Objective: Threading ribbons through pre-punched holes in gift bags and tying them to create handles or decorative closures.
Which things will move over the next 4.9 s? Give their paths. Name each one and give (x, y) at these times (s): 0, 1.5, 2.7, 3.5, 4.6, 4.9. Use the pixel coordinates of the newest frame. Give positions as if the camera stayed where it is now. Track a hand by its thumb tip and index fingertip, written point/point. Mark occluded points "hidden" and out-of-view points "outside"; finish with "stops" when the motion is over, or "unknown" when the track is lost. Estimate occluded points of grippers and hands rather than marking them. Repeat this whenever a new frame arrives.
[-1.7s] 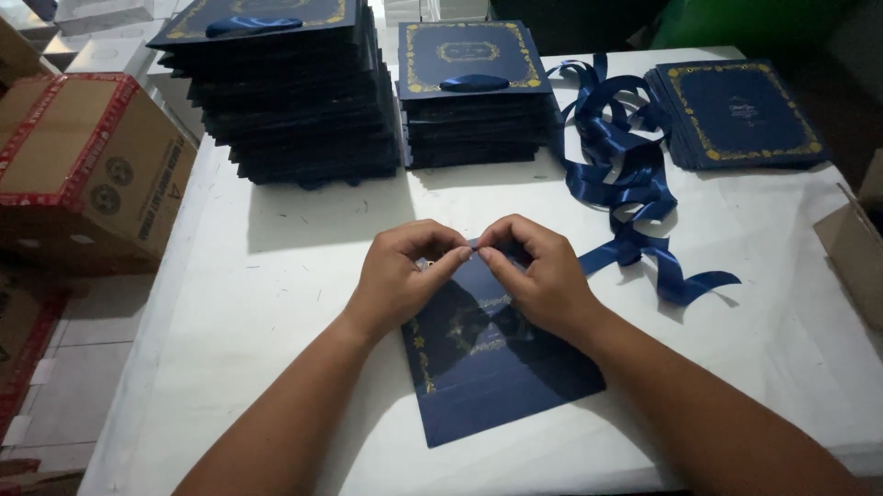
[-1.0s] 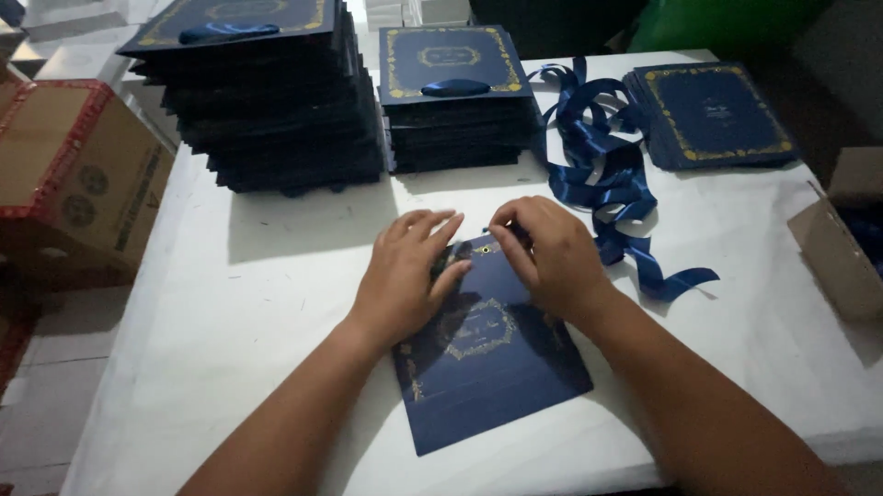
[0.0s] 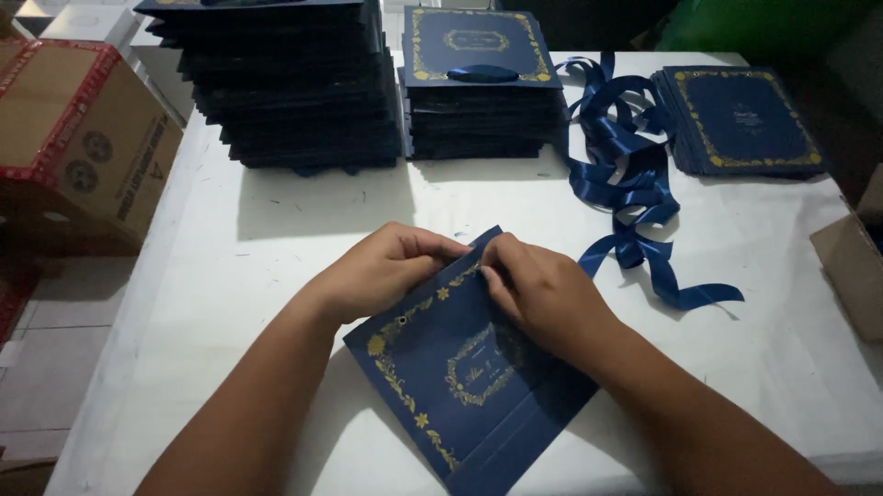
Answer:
navy gift bag with gold border: (473, 361) (486, 369) (494, 370) (539, 375) stops
blue satin ribbon: (628, 251) (626, 252) (522, 201) (432, 211) (499, 278) (488, 299)
left hand: (438, 266)/(484, 258) (455, 244)/(463, 216) (471, 257)/(473, 180) (327, 161)/(332, 117) (483, 242)/(445, 173) (475, 237)/(424, 161)
right hand: (484, 270)/(488, 269) (467, 287)/(491, 241) (492, 263)/(503, 271) (494, 230)/(521, 213) (502, 255)/(498, 200) (501, 259)/(492, 203)

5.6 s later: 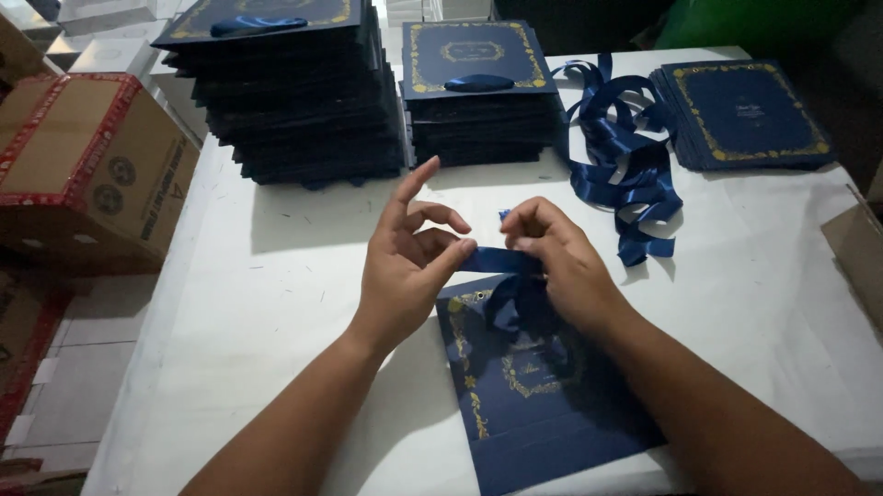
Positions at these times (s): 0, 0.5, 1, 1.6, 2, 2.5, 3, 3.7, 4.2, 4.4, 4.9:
navy gift bag with gold border: (542, 372) (542, 372) (542, 372) (542, 372) (542, 372) (542, 372) (542, 372) (541, 364) (526, 313) (525, 312) (536, 314)
blue satin ribbon: (508, 276) (511, 277) (504, 296) (501, 315) (498, 314) (495, 320) (495, 312) (675, 245) (554, 158) (542, 186) (554, 208)
left hand: (472, 247)/(432, 163) (474, 251)/(462, 184) (480, 254)/(483, 242) (479, 255)/(482, 243) (470, 258)/(482, 251) (471, 259)/(481, 250) (469, 257)/(474, 261) (479, 285)/(466, 290) (459, 254)/(459, 248) (461, 249)/(466, 242) (450, 242)/(475, 245)
right hand: (527, 246)/(503, 234) (490, 263)/(479, 240) (483, 257)/(482, 245) (486, 255)/(485, 252) (488, 262)/(478, 255) (488, 253)/(481, 254) (480, 258)/(479, 255) (876, 139)/(842, 140) (480, 257)/(482, 255) (479, 271)/(487, 261) (484, 265)/(493, 265)

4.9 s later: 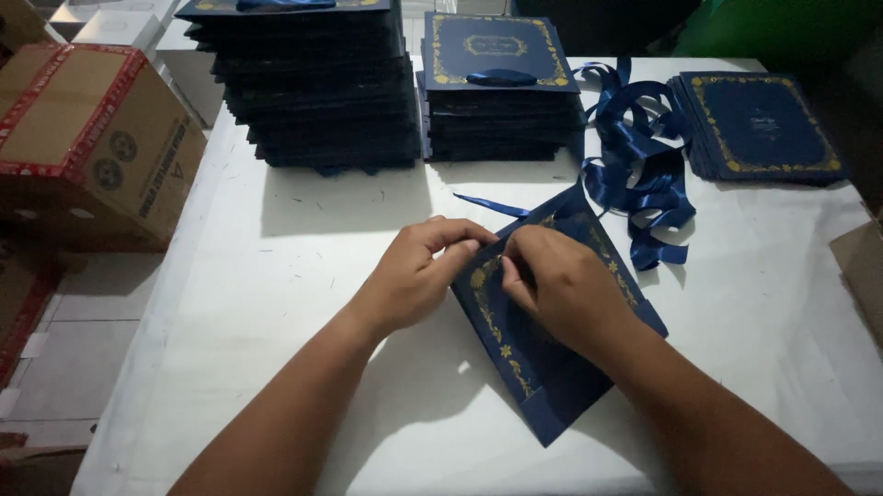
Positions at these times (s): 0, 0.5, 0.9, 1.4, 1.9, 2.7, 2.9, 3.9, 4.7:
navy gift bag with gold border: (555, 311) (553, 311) (557, 352) (556, 371) (505, 390) stops
blue satin ribbon: (574, 207) (597, 241) (511, 279) (529, 320) (505, 309) (491, 296) stops
left hand: (472, 234)/(495, 240) (492, 266)/(504, 253) (422, 214)/(427, 198) (472, 286)/(422, 299) (454, 243)/(444, 248) (454, 260)/(435, 270) (445, 256)/(434, 269) (447, 256)/(438, 266) (452, 211)/(437, 213)
right hand: (501, 260)/(509, 261) (496, 278)/(497, 265) (467, 311)/(508, 271) (578, 196)/(569, 202) (515, 255)/(526, 253) (513, 306)/(531, 283) (515, 301)/(521, 294) (515, 257)/(533, 268) (507, 208)/(522, 210)

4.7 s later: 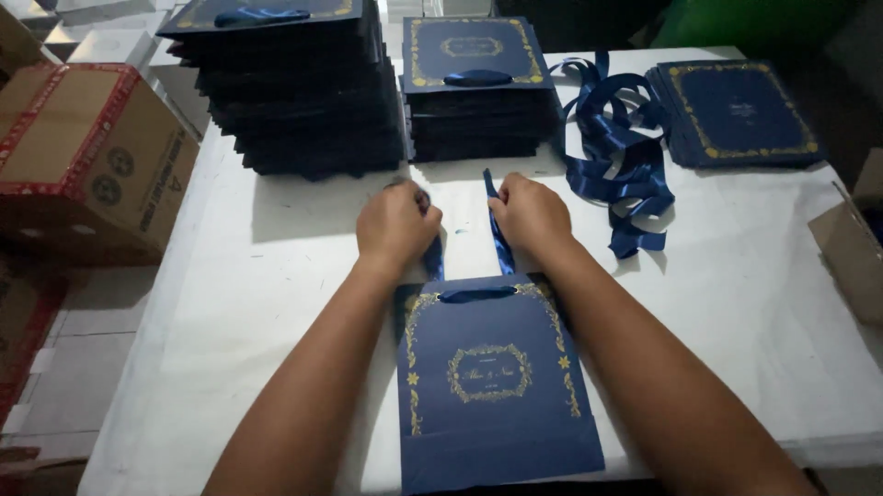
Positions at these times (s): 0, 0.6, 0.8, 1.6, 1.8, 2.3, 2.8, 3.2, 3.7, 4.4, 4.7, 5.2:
navy gift bag with gold border: (494, 379) (496, 373) (496, 373) (496, 373) (496, 373) (496, 373) (496, 373) (489, 371) (488, 351) (485, 311) (482, 308) (476, 308)
blue satin ribbon: (476, 293) (486, 248) (487, 239) (494, 232) (487, 225) (481, 235) (475, 238) (475, 231) (457, 205) (471, 196) (461, 213) (461, 212)
left hand: (435, 209)/(422, 212) (455, 187)/(457, 171) (471, 192)/(477, 176) (480, 193)/(480, 161) (456, 175)/(469, 170) (459, 191)/(470, 174) (463, 190)/(471, 187) (444, 168)/(458, 165) (418, 153)/(426, 148) (449, 180)/(434, 151) (445, 219)/(432, 148) (443, 207)/(412, 145)
right hand: (490, 204)/(505, 205) (475, 194)/(475, 191) (474, 188)/(476, 192) (492, 176)/(485, 186) (481, 179)/(472, 187) (468, 197)/(465, 205) (461, 206)/(461, 214) (465, 217)/(453, 206) (464, 210)/(455, 203) (466, 201)/(464, 191) (458, 206)/(459, 214) (453, 211)/(456, 222)

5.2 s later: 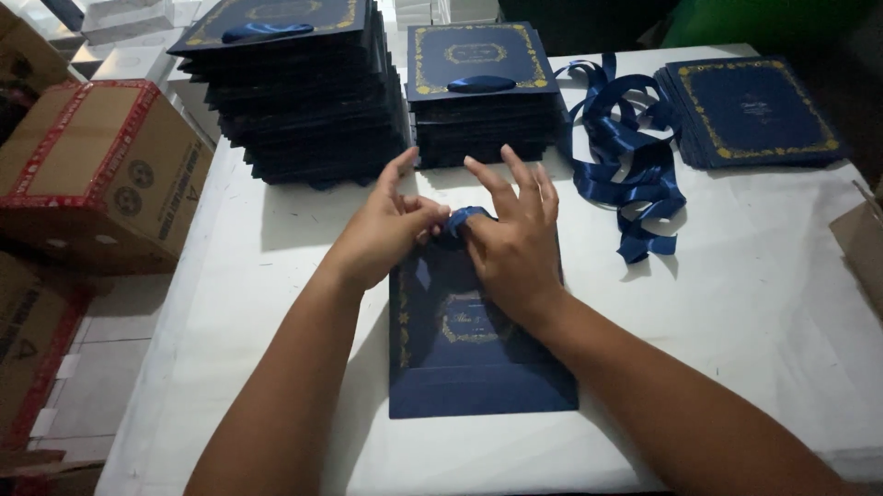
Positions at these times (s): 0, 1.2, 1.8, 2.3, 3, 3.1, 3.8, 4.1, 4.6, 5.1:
navy gift bag with gold border: (480, 317) (479, 322) (481, 322) (487, 315) (482, 328) (481, 328) (484, 331) (480, 338) stops
blue satin ribbon: (464, 220) (464, 214) (470, 214) (481, 212) (466, 227) (465, 226) (467, 222) (484, 216) (480, 235) (480, 234)
left hand: (446, 216)/(416, 154) (459, 216)/(453, 129) (464, 224)/(454, 127) (474, 195)/(478, 185) (455, 220)/(461, 217) (457, 217)/(463, 216) (447, 177)/(463, 173) (478, 218)/(492, 211) (475, 221)/(485, 222) (475, 224)/(483, 222)
right hand: (455, 219)/(459, 230) (471, 218)/(472, 235) (474, 208)/(469, 198) (487, 199)/(486, 194) (472, 220)/(477, 217) (472, 221)/(477, 217) (479, 205)/(478, 201) (473, 205)/(481, 176) (480, 221)/(491, 215) (493, 210)/(505, 205)

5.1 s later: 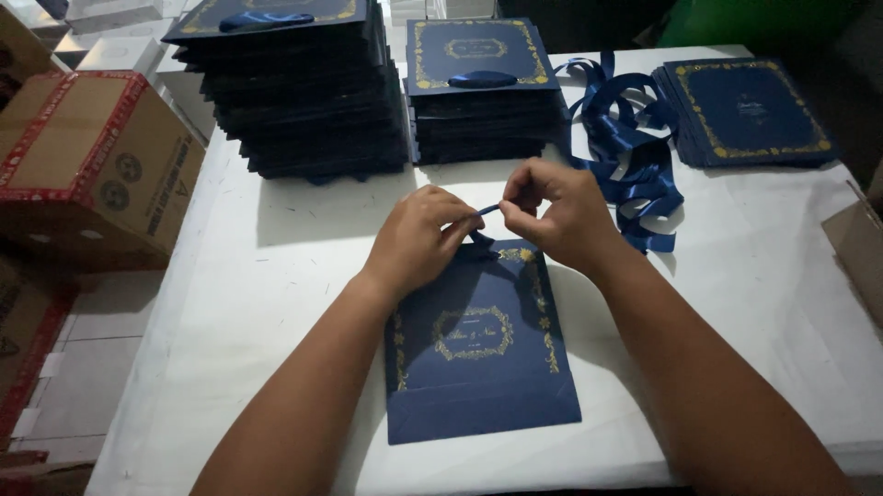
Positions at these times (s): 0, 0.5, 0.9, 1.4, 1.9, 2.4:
navy gift bag with gold border: (477, 338) (477, 337) (487, 329) (508, 292) (537, 346) (530, 355)
blue satin ribbon: (480, 231) (481, 235) (497, 203) (583, 188) (497, 352) (494, 359)
left hand: (475, 221)/(483, 220) (475, 230)/(483, 232) (448, 207)/(445, 222) (458, 284)/(468, 275) (474, 445)/(495, 429) (482, 406)/(477, 360)
right hand: (494, 208)/(506, 202) (508, 213)/(510, 215) (527, 159)/(521, 159) (705, 134)/(723, 123) (537, 470)/(532, 401) (572, 386)/(573, 329)

